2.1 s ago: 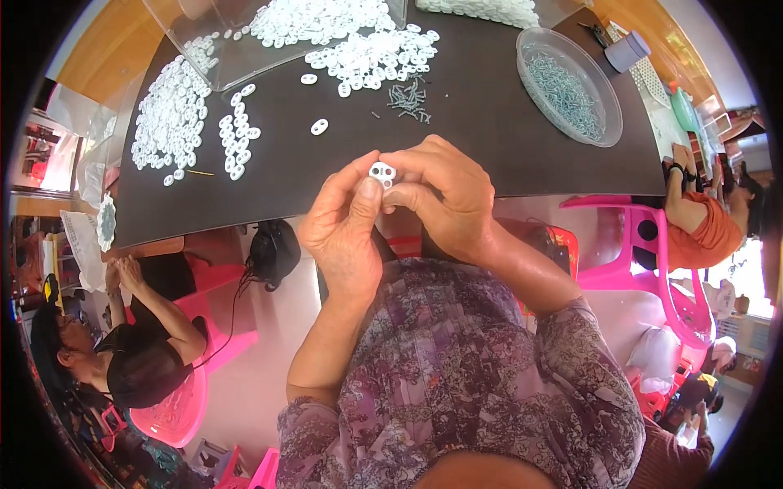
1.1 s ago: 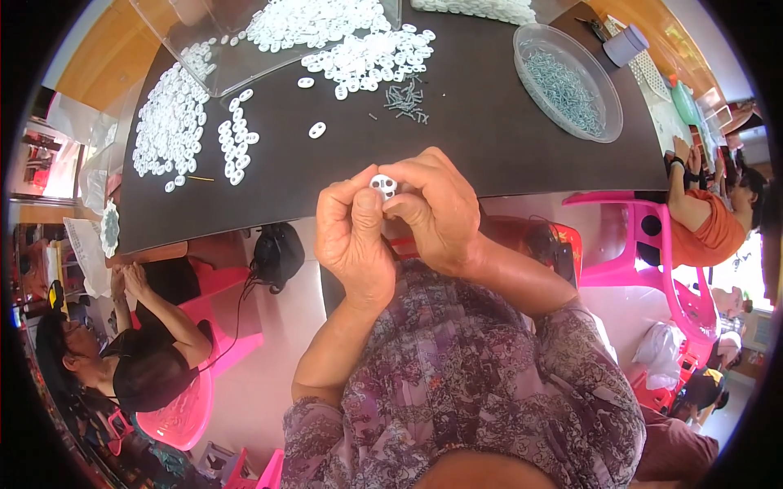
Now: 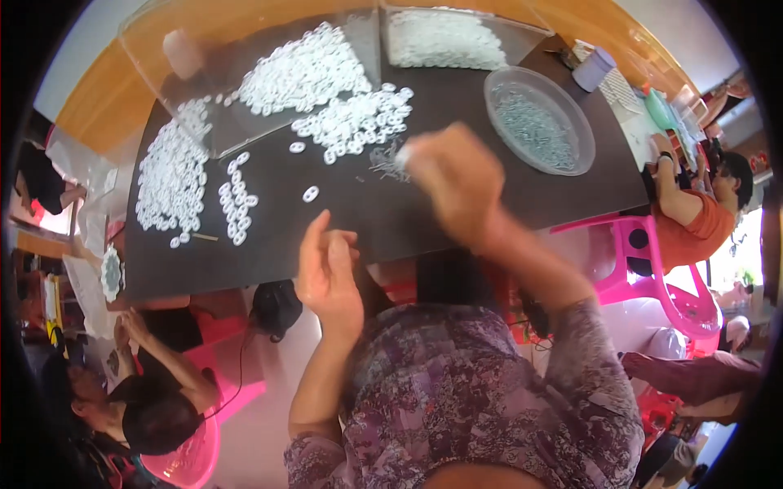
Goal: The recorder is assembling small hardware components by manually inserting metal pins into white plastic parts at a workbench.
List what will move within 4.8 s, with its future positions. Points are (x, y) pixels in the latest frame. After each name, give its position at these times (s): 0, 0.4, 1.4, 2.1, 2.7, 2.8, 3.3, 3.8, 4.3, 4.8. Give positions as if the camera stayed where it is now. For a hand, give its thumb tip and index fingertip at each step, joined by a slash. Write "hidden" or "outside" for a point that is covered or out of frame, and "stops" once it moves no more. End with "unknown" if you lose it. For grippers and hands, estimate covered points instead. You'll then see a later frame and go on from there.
white oval plastic part: hidden hidden hidden hidden hidden hidden hidden (356, 200) (361, 219) (358, 222)
small metal pin: hidden hidden hidden (397, 164) (391, 171) (391, 171) (394, 174) (380, 194) (367, 216) (367, 220)
white oval plastic part: hidden hidden hidden (329, 154) (318, 178) (317, 179) (309, 182) (300, 185) stops
white oval plastic part: hidden hidden hidden hidden (330, 155) (330, 154) (322, 164) (313, 175) stops
left hand: (338, 238)/(328, 213) (295, 209)/(292, 200) (320, 177)/(321, 162) (307, 167)/(315, 151) (315, 164)/(319, 154) (319, 159)/(320, 152) (322, 155)/(314, 152) (352, 196)/(354, 196) (358, 213)/(360, 214) (363, 220)/(365, 223)
right hand: (415, 161)/(413, 157) outside (381, 181)/(383, 179) (406, 166)/(403, 158) (404, 173)/(400, 165) unknown

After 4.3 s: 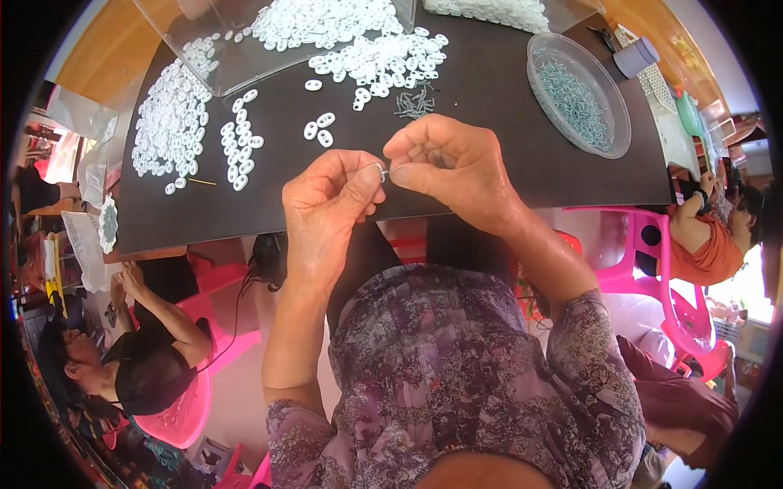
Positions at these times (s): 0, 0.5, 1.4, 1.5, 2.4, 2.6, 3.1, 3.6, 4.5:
white oval plastic part: (325, 138) (325, 138) (325, 138) (325, 138) (325, 138) (325, 138) (323, 135) (339, 156) (370, 161)
white oval plastic part: (379, 172) (375, 175) (369, 181) (369, 181) (351, 189) (345, 192) (302, 192) (313, 187) (360, 180)
small metal pin: (387, 170) (386, 174) (374, 180) (375, 180) hidden hidden (310, 187) (322, 183) (366, 173)
left hand: (376, 165)/(379, 167) (382, 175)/(384, 178) (367, 178)/(372, 174) (367, 180)/(372, 175) (353, 190)/(356, 184) (347, 192)/(352, 189) (293, 191)/(301, 184) (305, 187)/(308, 178) (355, 180)/(354, 168)
right hand: (397, 171)/(392, 154) (393, 179)/(388, 162) (383, 181)/(379, 177) (383, 181)/(381, 179) (369, 189)/(369, 189) (362, 193)/(371, 194) (328, 139)/(340, 134) (344, 157)/(347, 148) (381, 157)/(374, 151)

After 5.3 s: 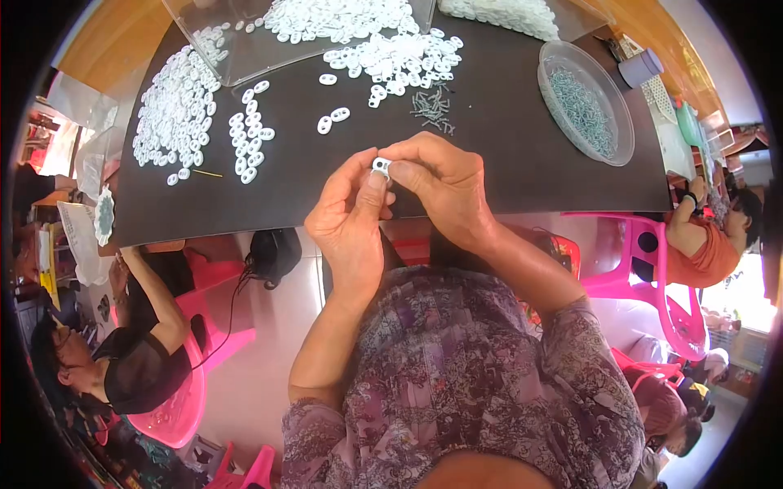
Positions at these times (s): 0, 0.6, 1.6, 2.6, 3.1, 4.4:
white oval plastic part: (382, 165) (386, 166) (387, 177) (381, 190) (393, 188) hidden
white oval plastic part: (380, 176) (384, 178) (389, 185) (382, 198) (391, 195) hidden
left hand: (378, 173)/(372, 152) (373, 171)/(372, 156) (379, 192)/(372, 168) (373, 204)/(365, 185) (372, 201)/(368, 173) (399, 122)/(418, 101)
right hand: (395, 168)/(389, 157) (395, 187)/(392, 159) (393, 189)/(394, 165) (389, 198)/(388, 174) (395, 205)/(398, 182) (484, 60)/(475, 55)

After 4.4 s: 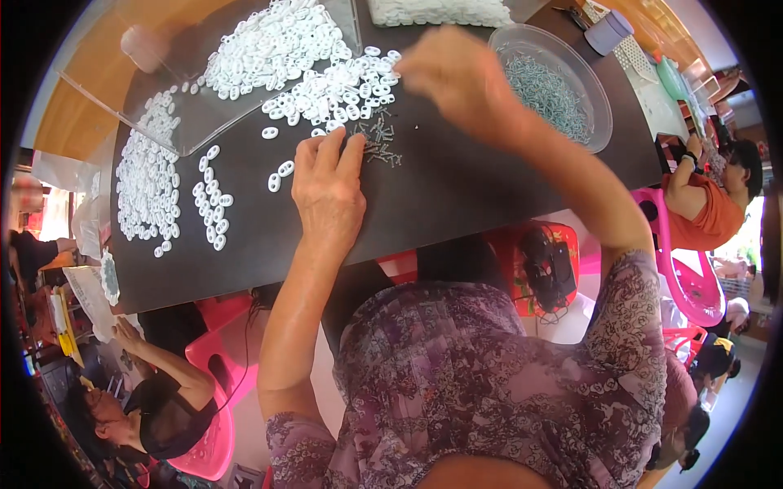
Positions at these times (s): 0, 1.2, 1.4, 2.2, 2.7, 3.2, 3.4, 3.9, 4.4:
small metal pin: hidden (382, 168) (365, 177) (355, 161) (364, 151) (391, 156) (386, 162) (391, 166) (384, 164)
left hand: (346, 160)/(359, 135) (317, 213)/(314, 199) (348, 195)/(345, 180) (343, 171)/(346, 169) (343, 148)/(338, 156) (252, 194)/(249, 181) (275, 175)/(271, 160) (321, 146)/(316, 133) (315, 155)/(315, 137)
right hand: (416, 75)/(405, 73) (394, 165)/(401, 164) (377, 177)/(380, 171) (364, 165)/(362, 157) (378, 159)/(373, 143) (405, 161)/(401, 154) (399, 164)/(396, 159) stops

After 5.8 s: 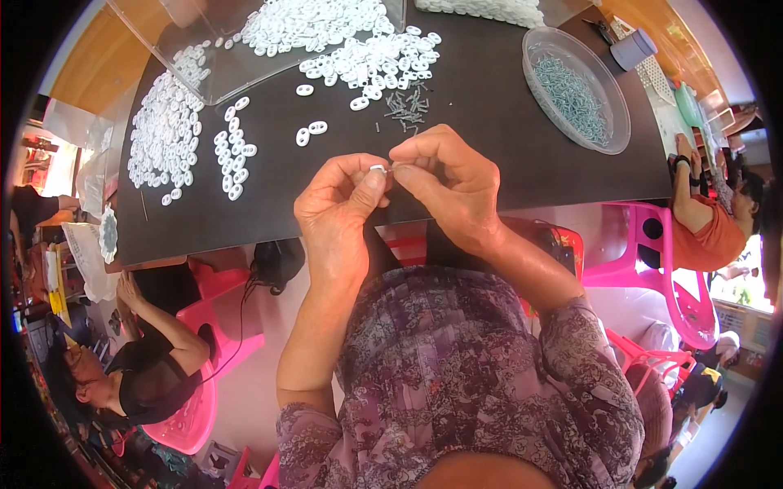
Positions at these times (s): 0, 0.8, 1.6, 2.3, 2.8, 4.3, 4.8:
white oval plastic part: (378, 170) (374, 177) (366, 180) (350, 174) (347, 173) (369, 177) (368, 180)
small metal pin: (390, 169) (383, 175) (375, 177) (361, 172) (357, 171) (377, 171) (374, 175)
white oval plastic part: (358, 104) (358, 104) (358, 104) (358, 104) hidden (385, 158) (377, 164)
left hand: (379, 168)/(381, 163) (376, 176)/(378, 175) (363, 181)/(368, 175) (348, 172)/(351, 167) (345, 174)/(348, 167) (367, 179)/(365, 164) (367, 180)/(369, 171)
right hand: (406, 170)/(400, 155) (396, 178)/(390, 164) (388, 176)/(381, 169) (381, 152)/(381, 151) (375, 106)/(362, 103) (400, 158)/(388, 149) (391, 163)/(383, 158)

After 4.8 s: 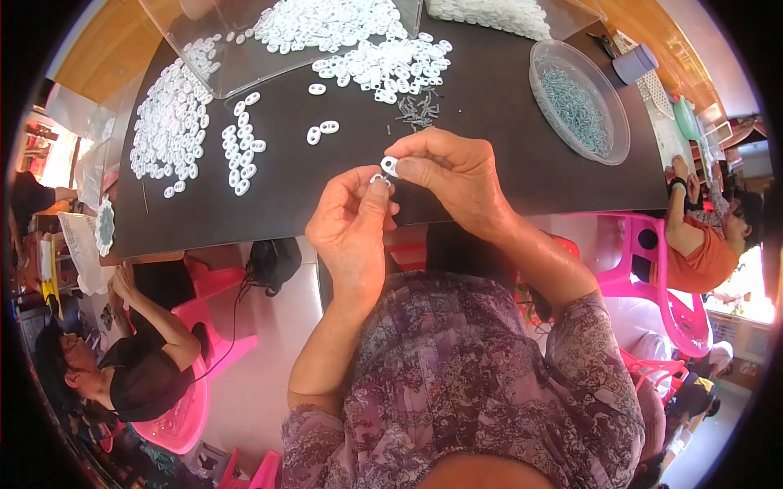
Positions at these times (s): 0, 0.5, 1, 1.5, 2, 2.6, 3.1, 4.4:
white oval plastic part: (379, 181) (384, 180) (391, 183) (400, 181) (402, 196) (396, 212) (401, 212) (411, 227)
white oval plastic part: (390, 165) (388, 172) (389, 174) (399, 173) (400, 187) (393, 203) (400, 203) (408, 218)
left hand: (378, 181)/(380, 172) (386, 179)/(379, 164) (389, 180)/(383, 160) (391, 176)/(390, 163) (395, 194)/(392, 173) (380, 213)/(380, 192) (387, 214)/(388, 193) (390, 225)/(396, 210)
right hand: (402, 165)/(395, 160) (405, 171)/(392, 164) (406, 180)/(399, 172) (411, 188)/(404, 163) (411, 207)/(409, 182) (397, 219)/(406, 192) (404, 215)/(409, 191) (412, 223)/(416, 207)

